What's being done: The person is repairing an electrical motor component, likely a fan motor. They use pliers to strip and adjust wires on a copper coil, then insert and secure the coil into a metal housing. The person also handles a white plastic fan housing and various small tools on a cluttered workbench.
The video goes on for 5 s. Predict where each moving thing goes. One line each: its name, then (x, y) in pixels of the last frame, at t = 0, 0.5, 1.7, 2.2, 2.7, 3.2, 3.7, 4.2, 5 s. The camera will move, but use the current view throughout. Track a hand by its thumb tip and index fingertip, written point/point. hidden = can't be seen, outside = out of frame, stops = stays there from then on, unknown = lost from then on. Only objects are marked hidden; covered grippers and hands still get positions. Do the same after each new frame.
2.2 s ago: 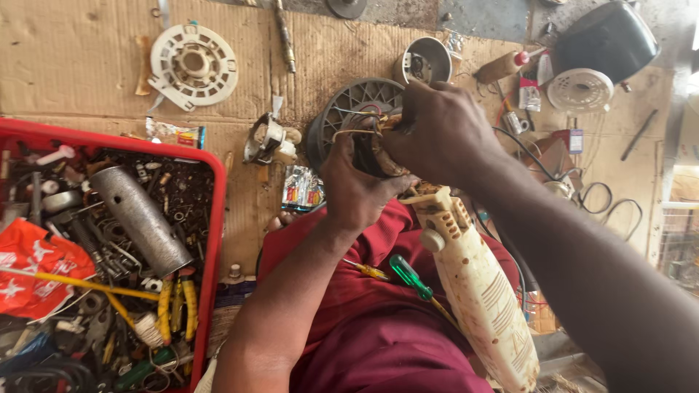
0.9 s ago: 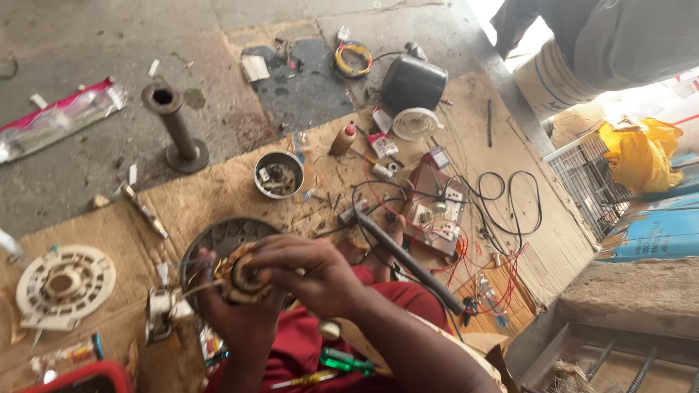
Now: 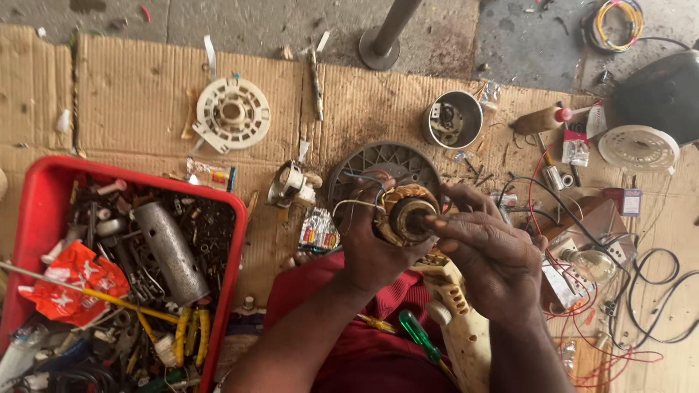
fan motor with copper coil: (406, 215) (402, 211) (406, 219) (405, 218) (402, 214) (393, 216) (386, 211) (389, 208) (417, 205)
left hand: (432, 231)/(390, 181) (429, 224)/(387, 177) (434, 237)/(390, 182) (429, 232)/(390, 179) (429, 228)/(390, 178) (409, 221)/(388, 177) (410, 224)/(382, 173) (402, 228)/(383, 176) (433, 232)/(388, 185)
right hand: (439, 248)/(437, 228) (436, 235)/(430, 217) (444, 245)/(436, 227) (439, 247)/(433, 228) (438, 221)/(433, 205) (405, 241)/(386, 210) (391, 229)/(375, 208) (395, 224)/(389, 215) (443, 219)/(415, 200)

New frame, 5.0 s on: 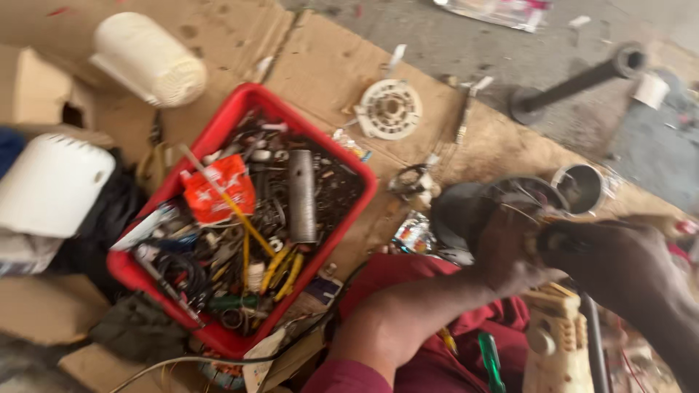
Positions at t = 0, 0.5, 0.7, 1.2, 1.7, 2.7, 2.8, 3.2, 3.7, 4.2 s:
fan motor with copper coil: (549, 245) (553, 232) (542, 236) (548, 232) (552, 233) (548, 234) (546, 232) stops
left hand: (559, 273)/(540, 214) (567, 271)/(547, 238) (572, 267)/(551, 224) (567, 260)/(549, 196) (562, 266)/(553, 201) (564, 262)/(559, 205) (565, 261)/(554, 203) stops
right hand: (564, 267)/(542, 240) (510, 225)/(512, 218) (540, 243)/(547, 238) (551, 250)/(556, 222) (550, 243)/(560, 231) (550, 237)/(559, 235) (556, 240)/(549, 238) (557, 243)/(547, 239) (552, 241)/(553, 235) (547, 239)/(546, 234)

